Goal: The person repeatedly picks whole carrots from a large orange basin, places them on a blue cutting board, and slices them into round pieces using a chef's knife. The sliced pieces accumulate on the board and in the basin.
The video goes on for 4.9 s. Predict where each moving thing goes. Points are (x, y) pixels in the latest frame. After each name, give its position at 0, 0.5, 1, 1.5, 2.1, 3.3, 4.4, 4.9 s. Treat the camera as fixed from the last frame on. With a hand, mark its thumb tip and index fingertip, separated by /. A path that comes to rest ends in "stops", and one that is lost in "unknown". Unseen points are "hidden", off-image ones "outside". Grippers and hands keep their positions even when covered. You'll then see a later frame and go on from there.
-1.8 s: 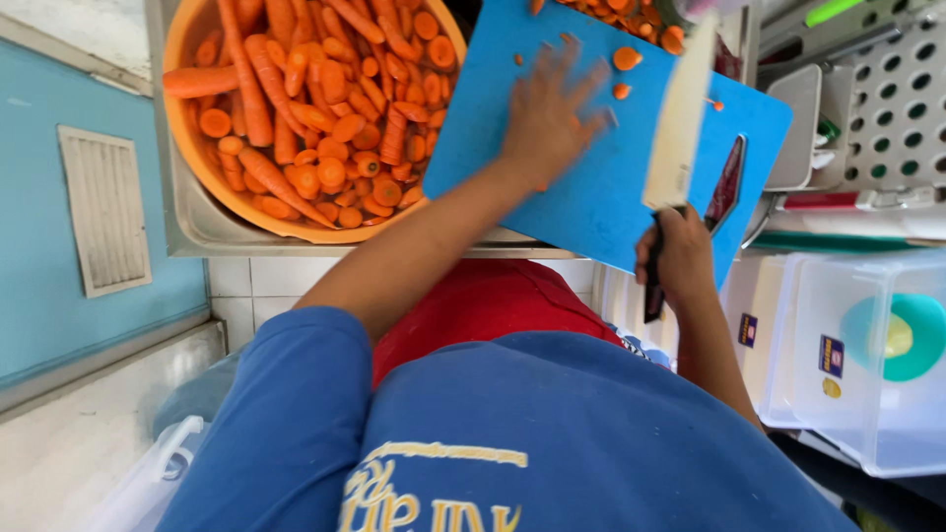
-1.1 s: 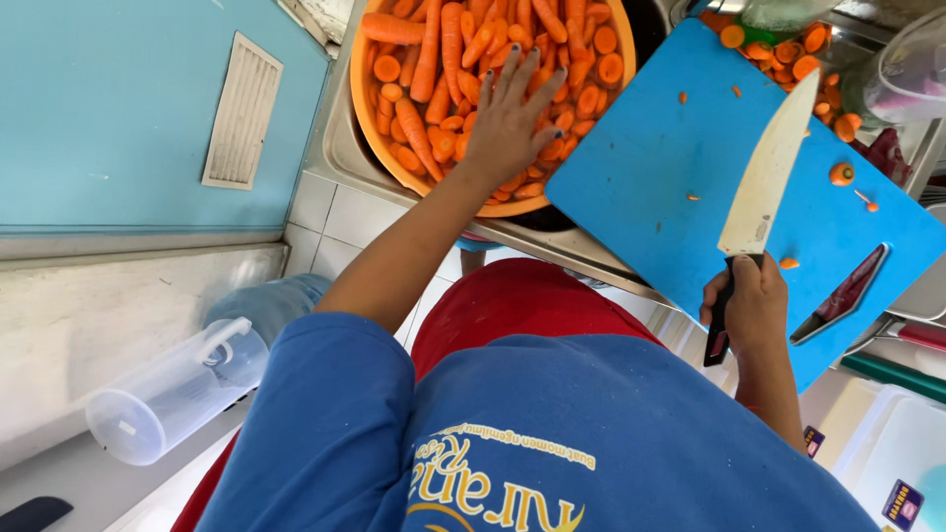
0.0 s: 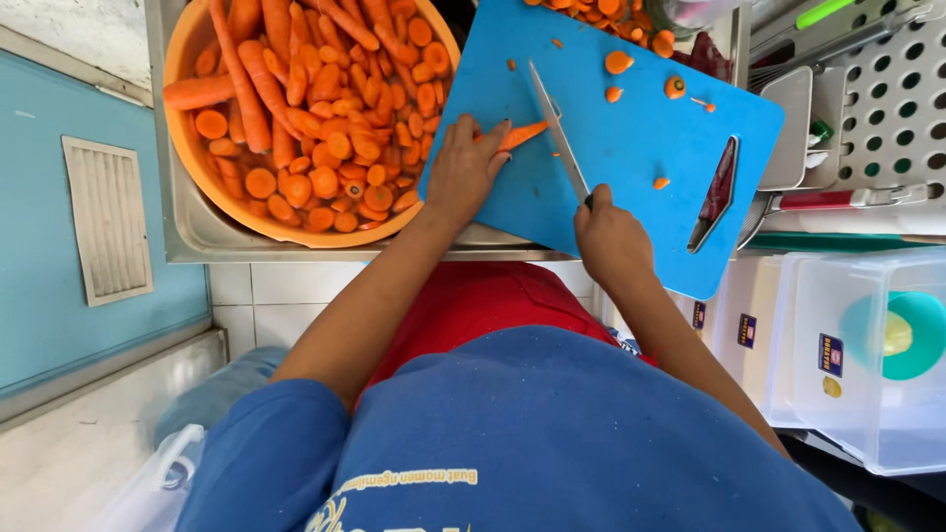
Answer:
chef's knife with black handle: (569, 160) (559, 140) (533, 123) (527, 132) (531, 169) (499, 166) (506, 188) (499, 178)
short tapered carrot: (511, 139) (516, 153) (511, 157) (506, 164) (505, 169) (503, 174) (504, 176) (510, 169)
left hand: (507, 153)/(507, 122) (514, 187)/(508, 150) (509, 178)/(505, 140) (506, 182)/(501, 150) (499, 183)/(493, 162) (500, 190)/(486, 182) (493, 191)/(486, 191) (493, 187)/(486, 184)
right hand: (584, 211)/(593, 215) (568, 185)/(583, 190) (549, 168)/(560, 165) (541, 174)/(560, 174) (552, 212)/(566, 215) (516, 208)/(531, 206) (527, 230)/(543, 231) (518, 219)/(534, 218)

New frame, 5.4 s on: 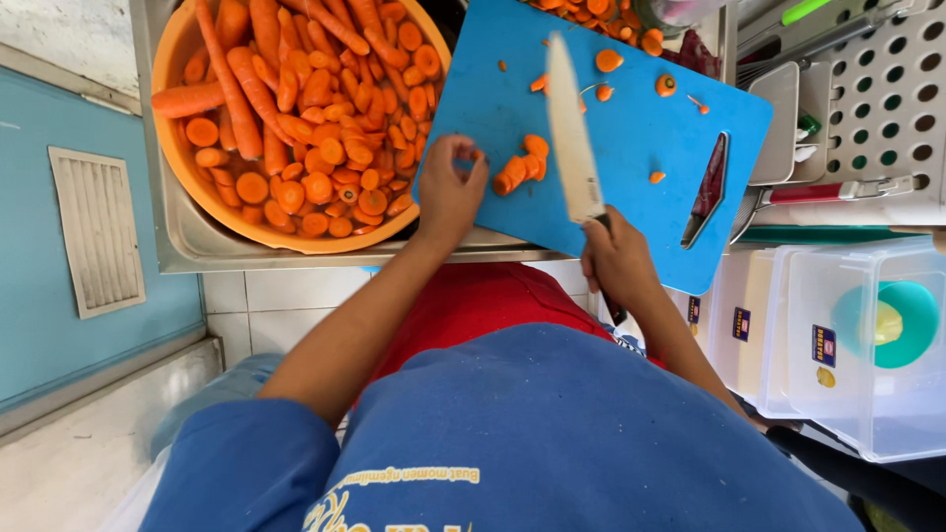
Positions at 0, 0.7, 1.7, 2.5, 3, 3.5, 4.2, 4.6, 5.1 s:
chef's knife with black handle: (578, 174) (628, 203) (568, 190) (564, 156) (548, 156) (533, 160) (533, 168) (524, 168) (520, 169)
slender carrot: hidden hidden hidden (534, 142) (529, 142) (515, 176) (512, 176) (508, 182) (503, 179)
left hand: (478, 160)/(471, 145) (552, 194)/(550, 171) (250, 142)/(218, 110) (519, 198)/(521, 163) (512, 201)/(512, 162) (511, 200)/(511, 160) (512, 197)/(501, 177) (507, 195)/(497, 182) (503, 188)/(489, 182)
right hand: (586, 226)/(580, 225) (627, 250)/(619, 263) (576, 238)/(575, 250) (580, 199)/(590, 204) (566, 201)/(579, 207) (547, 201)/(562, 204) (555, 216)/(569, 219) (542, 212)/(558, 213) (537, 212)/(553, 211)

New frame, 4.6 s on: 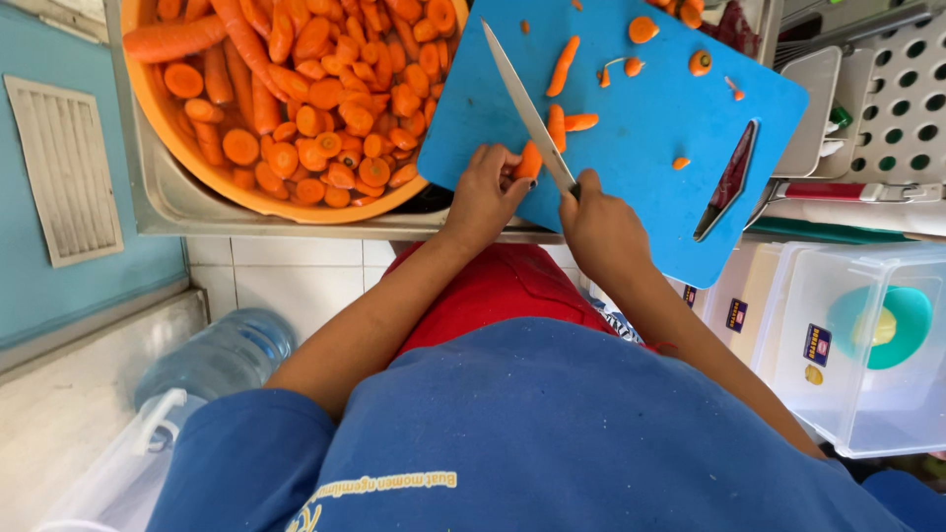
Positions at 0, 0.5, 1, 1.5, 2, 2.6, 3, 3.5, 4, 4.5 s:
chef's knife with black handle: (548, 148) (545, 150) (523, 152) (538, 172) (536, 152) (688, 191) (656, 184) (605, 161) (628, 171) (597, 139)
slender carrot: (529, 161) (524, 158) (529, 162) (533, 158) (561, 142) (595, 125) (518, 137) hidden hidden hidden
thick carrot: (174, 38) (174, 38) (174, 38) (174, 38) (174, 38) (174, 38) (174, 38) (201, 35) (226, 43) (558, 140)
left hand: (526, 176)/(516, 160) (523, 168)/(508, 160) (524, 170)/(514, 162) (519, 168)/(512, 171) (515, 169)/(505, 147) (616, 158)/(604, 125) (529, 145)/(525, 140) (179, 70)/outside (210, 112)/(180, 80) (537, 175)/(543, 147)
right hand: (565, 199)/(580, 200) (561, 200)/(576, 198) (536, 196)/(551, 195) (554, 217)/(567, 221) (550, 196)/(556, 212) (679, 242)/(668, 253) (652, 235)/(643, 245) (610, 215)/(599, 223) (628, 220)/(633, 235) (607, 191)/(616, 200)

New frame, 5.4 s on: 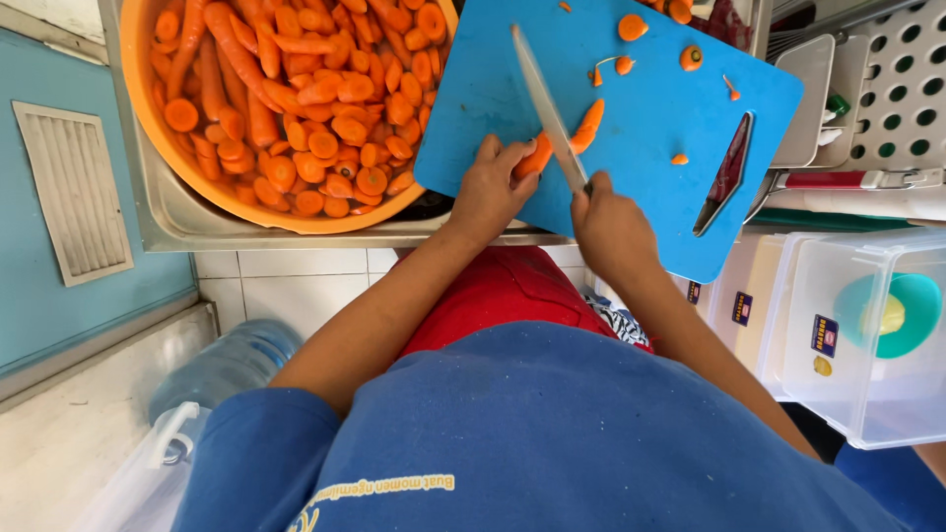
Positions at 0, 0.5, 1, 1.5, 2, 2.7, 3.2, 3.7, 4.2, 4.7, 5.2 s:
chef's knife with black handle: (563, 151) (552, 158) (549, 158) (552, 149) (524, 141) (527, 167) (637, 157) (648, 193) (614, 118) (486, 84) (475, 75)
thick carrot: (535, 157) (528, 158) (530, 155) (533, 160) (528, 160) (533, 158) (578, 147) (563, 137) hidden hidden hidden
long thin curved carrot: (210, 81) (210, 81) (210, 81) (210, 81) (210, 81) (210, 81) (210, 81) (210, 81) (210, 81) (206, 79) (88, 92)
left hand: (534, 172)/(530, 144) (533, 170)/(524, 152) (532, 167)/(516, 155) (530, 173)/(517, 162) (524, 170)/(516, 161) (521, 169)/(511, 172) (592, 199)/(581, 121) (562, 159)/(574, 146) (328, 128)/(321, 109) (224, 103)/(192, 89) (47, 145)/(41, 185)
right hand: (575, 197)/(590, 199) (573, 205)/(585, 204) (569, 206)/(582, 203) (567, 195)/(583, 194) (542, 182)/(555, 179) (548, 213)/(566, 213) (637, 209)/(629, 211) (649, 242)/(636, 253) (614, 176)/(630, 141) (502, 146)/(516, 112) (502, 121)/(498, 94)

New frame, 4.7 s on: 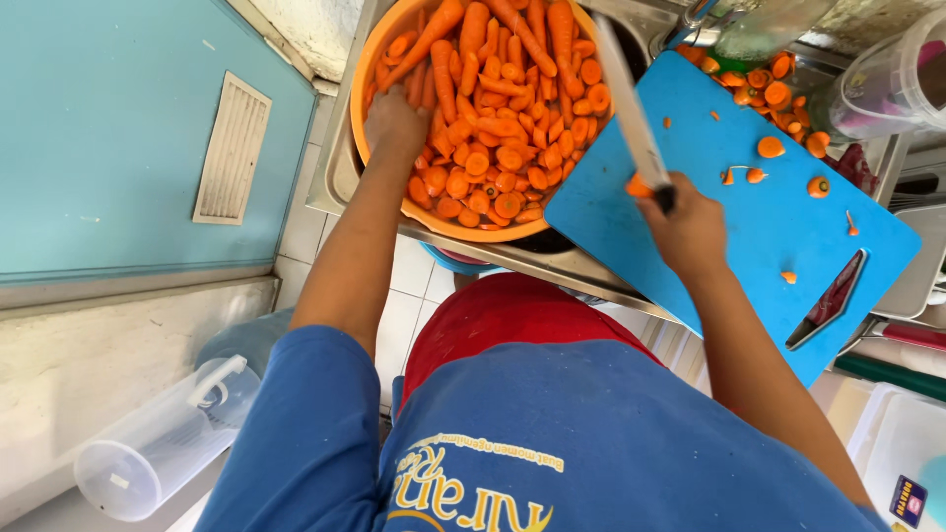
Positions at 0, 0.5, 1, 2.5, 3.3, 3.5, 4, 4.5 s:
chef's knife with black handle: (643, 148) (632, 139) (574, 103) (739, 202) (683, 199) (685, 181) (681, 202) (669, 200)
long thin curved carrot: (415, 86) (378, 64) (507, 121) (676, 196) (662, 194) (665, 192) (653, 206) (646, 209)
left hand: (424, 106)/(402, 90) (337, 89)/(323, 114) (477, 171)/(470, 157) (655, 236)/(657, 208) (643, 225)/(642, 202) (646, 224)/(643, 200) (654, 225)/(641, 200) (638, 221)/(633, 208)
right hand: (641, 199)/(659, 177) (643, 181)/(646, 160) (573, 148)/(592, 141) (736, 248)/(740, 252) (682, 248)/(692, 252) (688, 220)/(696, 225) (686, 246)/(694, 250) (673, 246)/(684, 249)

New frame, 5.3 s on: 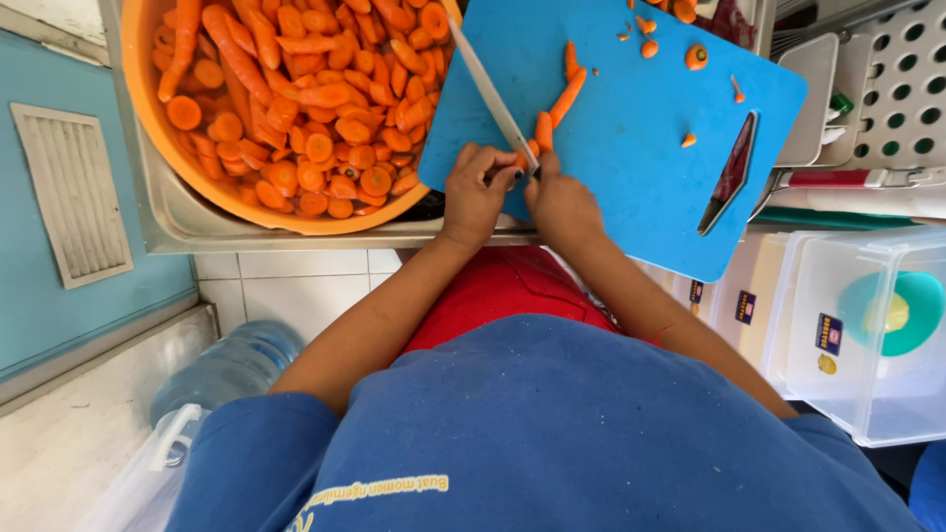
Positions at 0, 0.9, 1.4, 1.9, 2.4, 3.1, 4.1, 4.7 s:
chef's knife with black handle: (513, 136) (559, 146) (644, 187) (621, 169) (574, 162) (630, 182) (571, 131) (536, 117)
long thin curved carrot: (528, 155) (535, 160) (593, 78) hidden hidden hidden hidden hidden
long carrot with thick end: (185, 37) (185, 37) (185, 37) (185, 37) outside (269, 15) (527, 133) (513, 141)
left hand: (519, 167)/(512, 159) (543, 183)/(531, 141) (600, 132)/(610, 80) (424, 120)/(416, 103) (170, 48)/(151, 24) (214, 59)/(156, 6) (515, 190)/(511, 153) (515, 186)/(506, 143)
right hand: (532, 182)/(545, 173) (573, 202)/(579, 197) (646, 240)/(643, 253) (627, 220)/(617, 229) (586, 213)/(588, 228) (628, 230)/(628, 242) (586, 180)/(594, 185) (548, 166)/(560, 161)

